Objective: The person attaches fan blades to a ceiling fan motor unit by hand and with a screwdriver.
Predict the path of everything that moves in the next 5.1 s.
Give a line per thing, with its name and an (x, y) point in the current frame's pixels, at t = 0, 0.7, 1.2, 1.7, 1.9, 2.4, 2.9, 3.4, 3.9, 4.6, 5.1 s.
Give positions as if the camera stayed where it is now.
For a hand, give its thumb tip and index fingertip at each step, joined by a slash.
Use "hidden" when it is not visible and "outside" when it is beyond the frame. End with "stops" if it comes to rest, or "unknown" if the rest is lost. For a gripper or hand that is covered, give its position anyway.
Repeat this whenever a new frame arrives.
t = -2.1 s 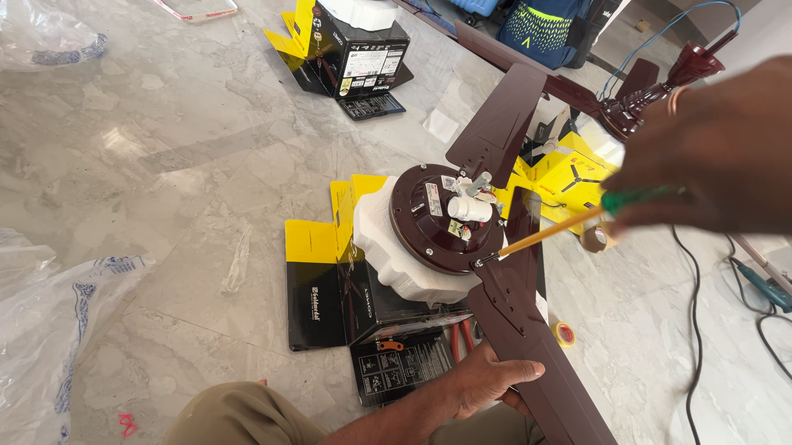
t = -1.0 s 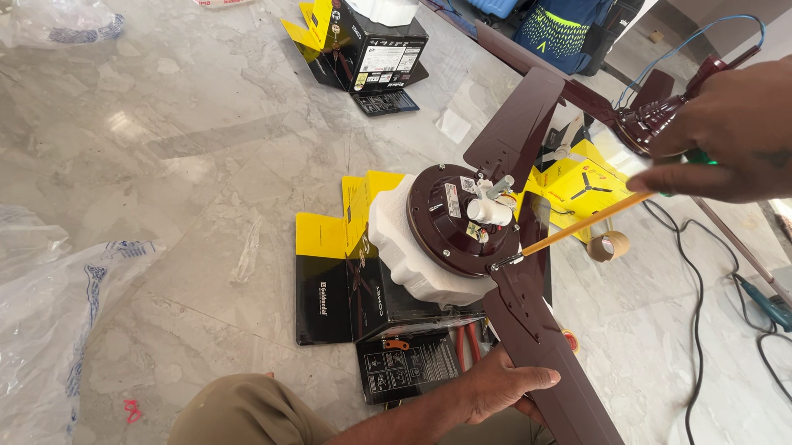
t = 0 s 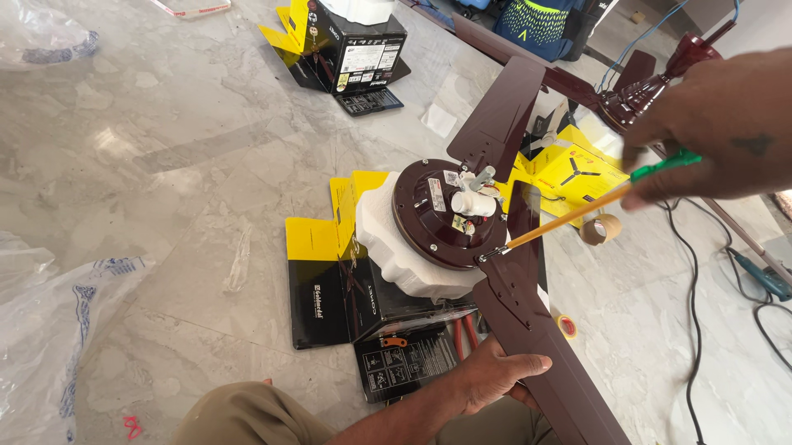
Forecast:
screwdriver with green handle and yellow shaft: (615, 193) (620, 195) (612, 186) (614, 181) (613, 183) (607, 180) (591, 179) (596, 180) (584, 171) (616, 162) (599, 168)
left hand: (547, 360)/(551, 347) (550, 360)/(550, 347) (547, 360)/(549, 345) (553, 364)/(562, 332) (554, 362)/(563, 330) (554, 357)/(562, 331) (550, 353)/(554, 329) (548, 355)/(554, 326) (546, 362)/(546, 345) (552, 350)/(549, 344) (543, 356)/(533, 348)
right hand: (648, 206)/(678, 179) (645, 200)/(698, 181) (655, 209)/(633, 163) (636, 203)/(651, 164) (648, 207)/(638, 155) (644, 200)/(617, 156) (635, 194)/(594, 154) (618, 188)/(615, 161) (758, 15)/(690, 119) (720, 34)/(699, 117) (754, 27)/(659, 127)

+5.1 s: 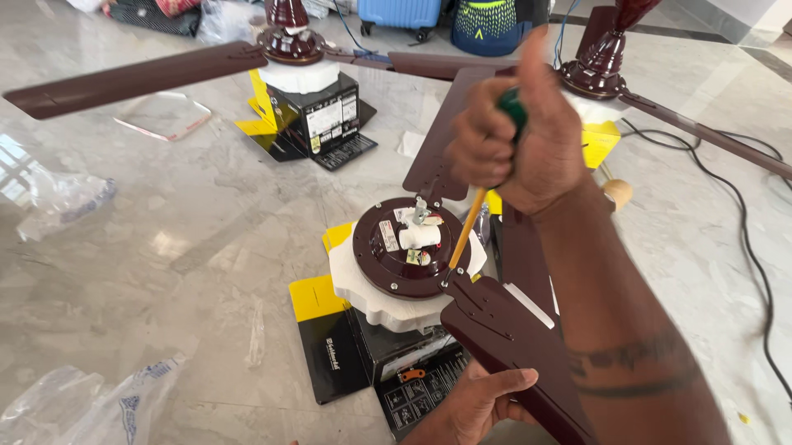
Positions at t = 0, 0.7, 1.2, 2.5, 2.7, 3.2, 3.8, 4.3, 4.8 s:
screwdriver with green handle and yellow shaft: (483, 189) (472, 183) (490, 156) (506, 179) (491, 174) (514, 178) (505, 175) (484, 179) (512, 175)
maroon ceiling fan motor with blades and exposed white capacitor: (411, 247) (419, 249) (413, 241) (427, 238) stops
left hand: (529, 370)/(532, 355) (475, 302)/(490, 313) (472, 295)/(481, 314) (529, 179)/(502, 175) (512, 176)/(496, 192) (523, 194)/(510, 200) (531, 160)/(484, 149) (493, 185)/(484, 199) (524, 188)/(511, 198)
right hand: (561, 17)/(529, 130) (514, 17)/(507, 130) (519, 2)/(533, 94) outside/(524, 93) (524, 27)/(540, 90) (563, 19)/(572, 114) (525, 20)/(534, 107) (511, 24)/(527, 101) (524, 42)/(544, 96)

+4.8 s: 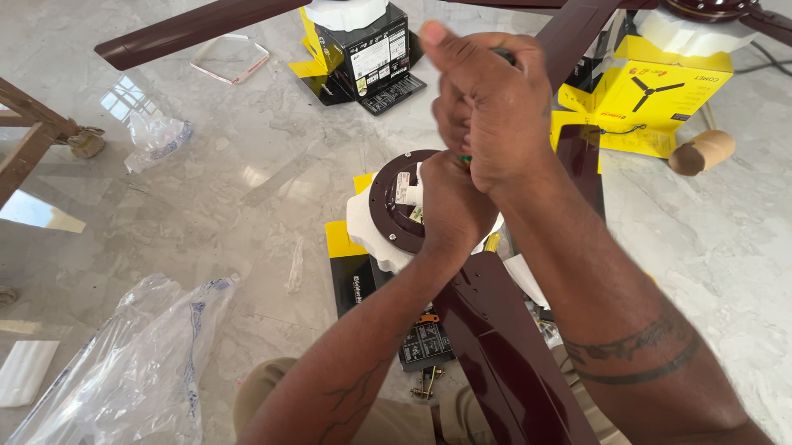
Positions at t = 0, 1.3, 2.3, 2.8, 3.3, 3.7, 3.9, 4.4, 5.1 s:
screwdriver with green handle and yellow shaft: (467, 161) (460, 151) (452, 190) (450, 183) (469, 177) (470, 172) (463, 149) (504, 159) (461, 156)
left hand: (503, 166)/(490, 177) (498, 160)/(477, 168) (494, 187)/(477, 196) (496, 185)/(475, 161) (501, 171)/(490, 195) (498, 167)/(488, 166) (484, 155)/(480, 156) (512, 187)/(506, 156) (504, 161)/(493, 163)
right hand: (433, 39)/(468, 89) (419, 57)/(460, 89) (440, 120)/(474, 140) (431, 63)/(476, 128) (431, 47)/(474, 128) (463, 26)/(480, 116) outside/(478, 76) (522, 14)/(495, 90) (483, 4)/(466, 60)

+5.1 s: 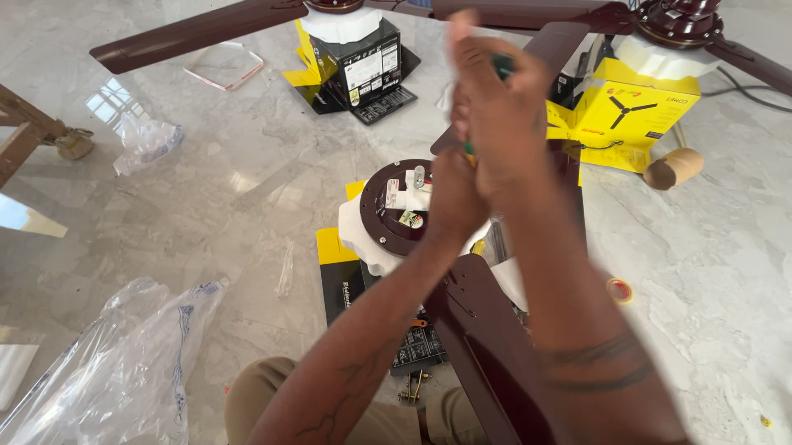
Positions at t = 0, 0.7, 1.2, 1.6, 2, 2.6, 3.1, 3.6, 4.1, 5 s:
screwdriver with green handle and yellow shaft: (470, 153) (466, 155) (487, 147) (488, 162) (476, 149) (483, 165) (477, 162) (489, 166) (501, 148) (490, 156)
left hand: (510, 161)/(499, 162) (510, 152)/(505, 149) (504, 159)/(481, 176) (503, 165)/(490, 172) (478, 160)/(489, 160) (483, 175)/(488, 179) (487, 183)/(484, 188) (489, 182)/(487, 180) (496, 178)/(494, 165) (498, 169)/(488, 145)
right hand: (503, 8)/(482, 60) (494, 22)/(458, 85) (482, 100)/(509, 71) (521, 46)/(545, 105) outside/(511, 74) (499, 56)/(498, 105) (484, 30)/(468, 99) (467, 54)/(499, 78) outside/(521, 75) (510, 73)/(529, 106)

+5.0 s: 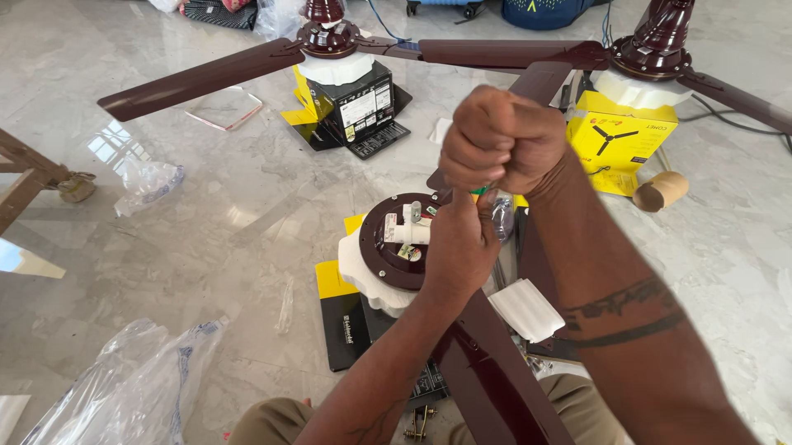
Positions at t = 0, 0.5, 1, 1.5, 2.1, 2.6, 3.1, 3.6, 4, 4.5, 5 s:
screwdriver with green handle and yellow shaft: (478, 192) (520, 198) (498, 186) (495, 203) (482, 195) (469, 201) (485, 188) (465, 207) (468, 197) (480, 195) (480, 195)
left hand: (487, 202)/(476, 179) (525, 224)/(504, 188) (504, 191)/(506, 168) (511, 219)/(499, 195) (511, 209)/(511, 188) (489, 194)/(496, 179) (515, 212)/(488, 185) (481, 194)/(476, 197) (504, 194)/(478, 179) (514, 211)/(505, 210) (505, 201)/(491, 204)
right hand: (488, 119)/(510, 146) (547, 73)/(526, 142) (547, 53)/(524, 146) (543, 84)/(529, 154) (502, 43)/(487, 139) (428, 119)/(474, 167) (484, 60)/(487, 119) (489, 122)/(496, 171) (440, 90)/(484, 151) (500, 73)/(484, 136) (482, 119)/(515, 153)

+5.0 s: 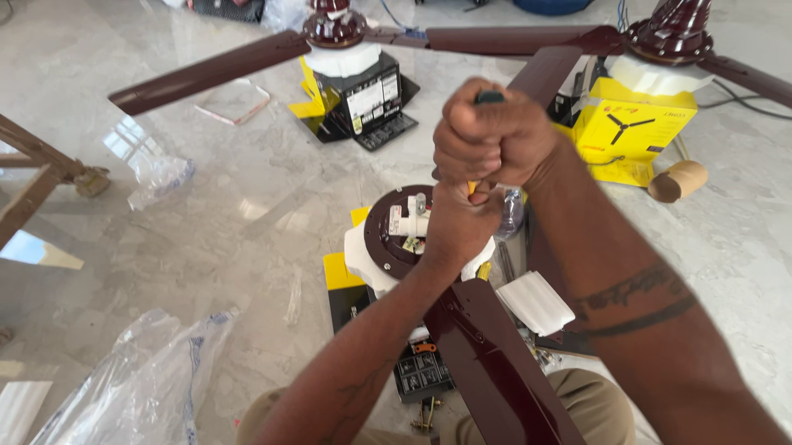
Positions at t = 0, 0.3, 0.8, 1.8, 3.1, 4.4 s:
screwdriver with green handle and yellow shaft: (473, 185) (475, 179) (481, 171) (499, 180) (462, 177) (449, 195)
left hand: (501, 191)/(486, 195) (505, 190)/(480, 207) (514, 163)/(483, 158) (534, 197)/(519, 187) (506, 174)/(486, 185) (494, 209)/(469, 216)
right hand: (468, 108)/(504, 142) (468, 106)/(509, 127) (454, 70)/(502, 115) (498, 53)/(504, 125) (430, 71)/(471, 109) (404, 69)/(460, 135)

